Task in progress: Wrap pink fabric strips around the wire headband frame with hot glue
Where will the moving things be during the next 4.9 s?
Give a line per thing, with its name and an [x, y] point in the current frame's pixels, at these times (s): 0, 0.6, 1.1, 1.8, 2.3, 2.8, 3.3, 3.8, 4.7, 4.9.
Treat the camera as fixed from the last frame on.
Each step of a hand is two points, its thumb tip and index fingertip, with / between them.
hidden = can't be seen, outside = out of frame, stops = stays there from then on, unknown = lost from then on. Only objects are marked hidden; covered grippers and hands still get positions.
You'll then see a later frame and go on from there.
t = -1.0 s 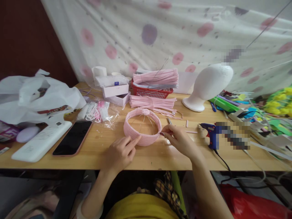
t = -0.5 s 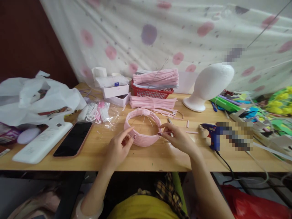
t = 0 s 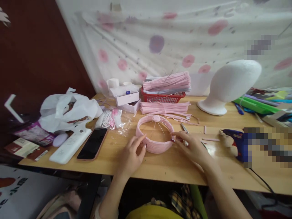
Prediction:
left hand: [142, 146]/[146, 136] [152, 154]/[159, 145] [143, 148]/[149, 143] [146, 139]/[148, 136] [146, 139]/[148, 137] [146, 139]/[150, 137] [148, 137]/[151, 138] stops

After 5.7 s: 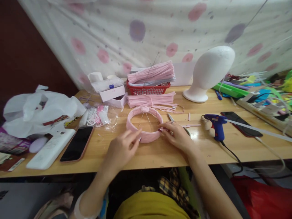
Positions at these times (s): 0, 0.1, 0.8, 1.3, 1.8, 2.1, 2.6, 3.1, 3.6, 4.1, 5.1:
left hand: [135, 138]/[141, 130] [139, 143]/[144, 133] [140, 140]/[144, 134] [141, 135]/[144, 134] [140, 136]/[143, 135] [141, 137]/[144, 133] [142, 138]/[146, 132] [143, 139]/[147, 133] [143, 140]/[148, 135] [143, 141]/[149, 136] [144, 141]/[151, 134]
right hand: [161, 129]/[158, 130] [161, 129]/[158, 130] [161, 129]/[159, 129] [160, 129]/[159, 129] [163, 126]/[158, 125] [164, 125]/[156, 125] stops

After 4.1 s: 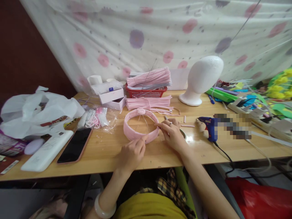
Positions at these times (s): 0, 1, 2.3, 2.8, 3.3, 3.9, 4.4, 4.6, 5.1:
left hand: [142, 142]/[148, 137] [142, 142]/[149, 135] [144, 144]/[148, 143] [136, 142]/[141, 134] [134, 141]/[136, 133] [134, 141]/[136, 136] [133, 142]/[138, 132] [132, 141]/[136, 131] [132, 141]/[135, 130]

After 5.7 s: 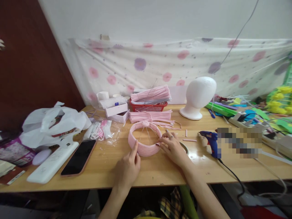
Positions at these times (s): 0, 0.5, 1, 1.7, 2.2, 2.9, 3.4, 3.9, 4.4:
long pink fabric strip: [153, 145] [154, 146] [161, 141] stops
left hand: [134, 155]/[136, 142] [134, 153]/[136, 145] [163, 157]/[160, 148] [180, 172]/[174, 156] [187, 182]/[176, 161] [198, 188]/[187, 177] [209, 189]/[187, 163] [200, 184]/[180, 159] [197, 181]/[181, 155]
right hand: [158, 143]/[157, 143] [161, 141]/[159, 139] [210, 145]/[186, 154] [213, 145]/[189, 149] [223, 141]/[209, 157] [255, 147]/[245, 166] [241, 145]/[238, 163] [254, 170]/[211, 171] [237, 174]/[226, 198]

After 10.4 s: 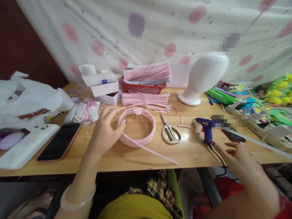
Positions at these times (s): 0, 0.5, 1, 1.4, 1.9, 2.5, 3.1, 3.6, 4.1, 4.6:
blue hot glue gun: [206, 128] [210, 126] [168, 153] [164, 153] [163, 153] [163, 152] [178, 146] [177, 145] [177, 145] [180, 142]
long pink fabric strip: [156, 153] [152, 152] [148, 153] [147, 153] [147, 153] [147, 153] [151, 155] stops
left hand: [123, 120]/[126, 111] [128, 147]/[135, 143] [128, 147]/[135, 145] stops
right hand: [210, 142]/[217, 147] [198, 124]/[199, 127] [156, 155]/[165, 157] [152, 155]/[165, 159] [152, 155]/[165, 159] [151, 154]/[159, 156] [167, 145]/[177, 154] [166, 145]/[174, 151] [166, 145]/[176, 153] [170, 141]/[172, 147]

